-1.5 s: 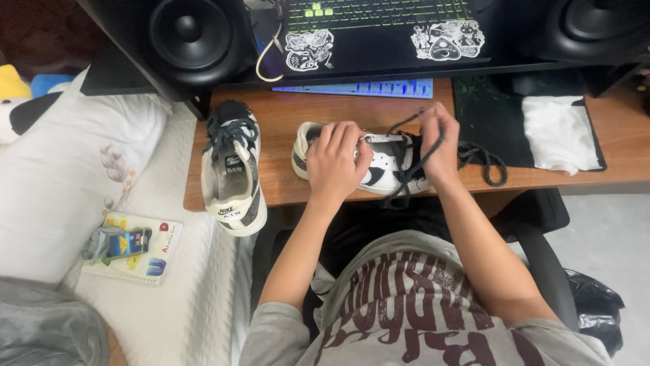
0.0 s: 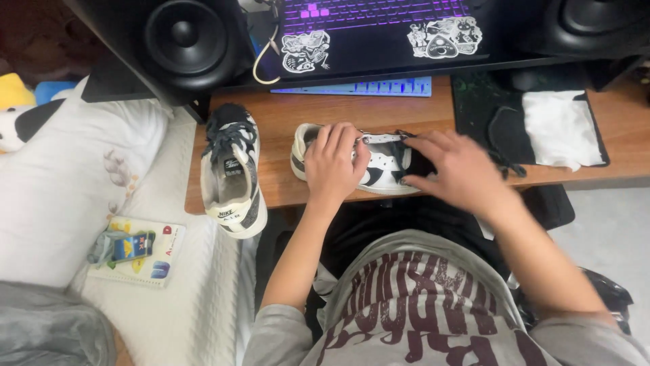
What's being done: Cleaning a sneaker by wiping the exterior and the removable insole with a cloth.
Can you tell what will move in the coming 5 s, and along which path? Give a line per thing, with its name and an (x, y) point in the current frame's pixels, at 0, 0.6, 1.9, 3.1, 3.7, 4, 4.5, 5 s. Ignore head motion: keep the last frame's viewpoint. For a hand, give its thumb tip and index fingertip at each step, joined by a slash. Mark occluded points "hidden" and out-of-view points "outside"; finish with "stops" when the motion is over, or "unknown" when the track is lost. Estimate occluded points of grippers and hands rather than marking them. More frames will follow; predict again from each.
dark shoelace: (493, 155) (465, 150) (454, 147) (465, 152) stops
right hand: (408, 182)/(407, 144) (447, 114)/(443, 103) (396, 125)/(392, 122) (416, 142)/(411, 140) (407, 154)/(407, 149) (409, 159)/(408, 142) (418, 138)/(420, 136) (402, 166)/(400, 154)

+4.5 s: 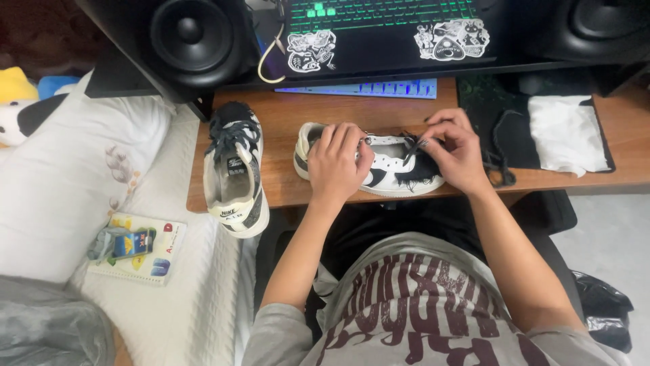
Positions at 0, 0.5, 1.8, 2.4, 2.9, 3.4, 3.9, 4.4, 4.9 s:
right hand: (422, 140)/(425, 137) (406, 168)/(404, 155) (404, 167)/(401, 152) (407, 171)/(406, 157) (419, 154)/(419, 151) (409, 167)/(409, 162) (409, 163)/(411, 157) (408, 183)/(406, 160) (414, 163)/(412, 156)

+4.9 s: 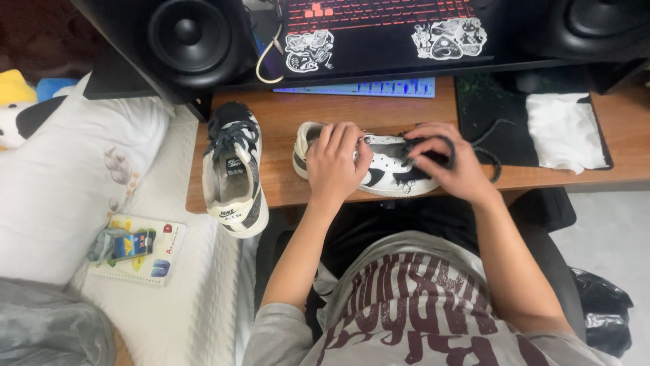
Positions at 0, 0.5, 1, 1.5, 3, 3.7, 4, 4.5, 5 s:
dark shoelace: (467, 150) (457, 141) (465, 153) (461, 152) (463, 153) (450, 156) (464, 155) (459, 156) (452, 157)
right hand: (411, 162)/(410, 155) (462, 116)/(460, 118) (491, 112)/(510, 113) (412, 164)/(410, 157) (405, 170)/(409, 165) (429, 167)/(435, 160) (406, 173)/(413, 167) (404, 172)/(421, 165) (430, 157)/(440, 160)

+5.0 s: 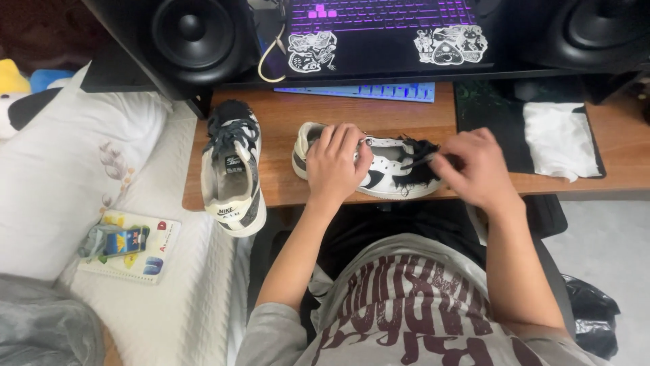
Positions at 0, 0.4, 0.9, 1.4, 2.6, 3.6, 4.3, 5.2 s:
black and white sneaker: (371, 164) (372, 164) (372, 163) (372, 163) (370, 162) (370, 163) (363, 164) (356, 163)
dark shoelace: (453, 161) (468, 160) (468, 161) (468, 160) (468, 147) (469, 146) (473, 148) (462, 143)
left hand: (363, 143)/(360, 141) (364, 144)/(361, 142) (363, 143)/(360, 141) (364, 143)/(361, 141) (363, 142)/(361, 140) (362, 142)/(359, 141) (350, 146)/(347, 146) (349, 144)/(345, 143)
right hand: (431, 161)/(441, 164) (404, 167)/(415, 172) (398, 176)/(417, 176) (409, 167)/(420, 175) (392, 144)/(396, 137) (415, 136)/(414, 132) (417, 123)/(414, 126) (414, 115)/(409, 119)

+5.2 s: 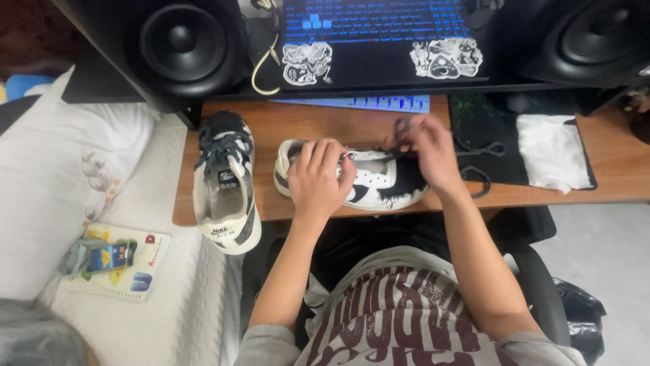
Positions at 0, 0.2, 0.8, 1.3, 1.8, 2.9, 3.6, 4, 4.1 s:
dark shoelace: (459, 157) (449, 149) (450, 144) (461, 153) (458, 149) (456, 147) (450, 146) (447, 149) (441, 146)
right hand: (411, 128)/(405, 132) (437, 119)/(429, 122) (424, 133)/(439, 107) (394, 146)/(405, 132) (412, 132)/(388, 147) (401, 144)/(397, 158) (418, 149)/(423, 147) (424, 132)/(421, 146) (437, 121)/(432, 133)

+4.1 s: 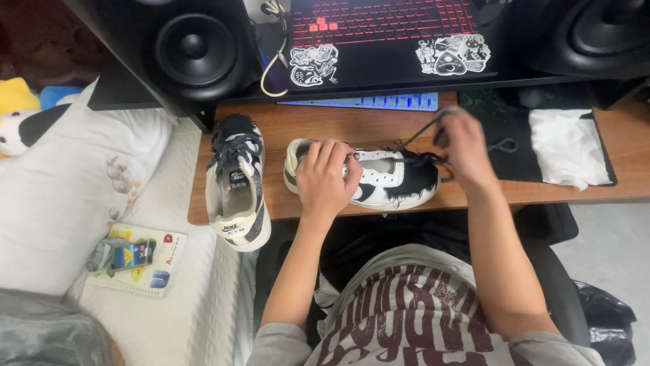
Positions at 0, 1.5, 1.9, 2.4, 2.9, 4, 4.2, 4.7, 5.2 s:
dark shoelace: (447, 144) (455, 149) (447, 150) (460, 147) stops
white cloth: (569, 148) (569, 148) (569, 148) (569, 148) (569, 148) (569, 148) (566, 141) (501, 133) (368, 181)
left hand: (351, 157)/(349, 157) (348, 156)/(348, 156) (351, 158)/(348, 158) (352, 157)/(348, 158) (351, 158)/(347, 158) (349, 156)/(341, 144) (350, 158)/(336, 161) (357, 194)/(336, 188) (344, 201)/(338, 178)
right hand: (443, 120)/(438, 131) (471, 124)/(486, 112) (451, 134)/(470, 126) (399, 145)/(395, 141) (410, 130)/(410, 127) (487, 129)/(506, 110) (537, 137)/(575, 114) (519, 152)/(518, 136) (373, 196)/(364, 186)

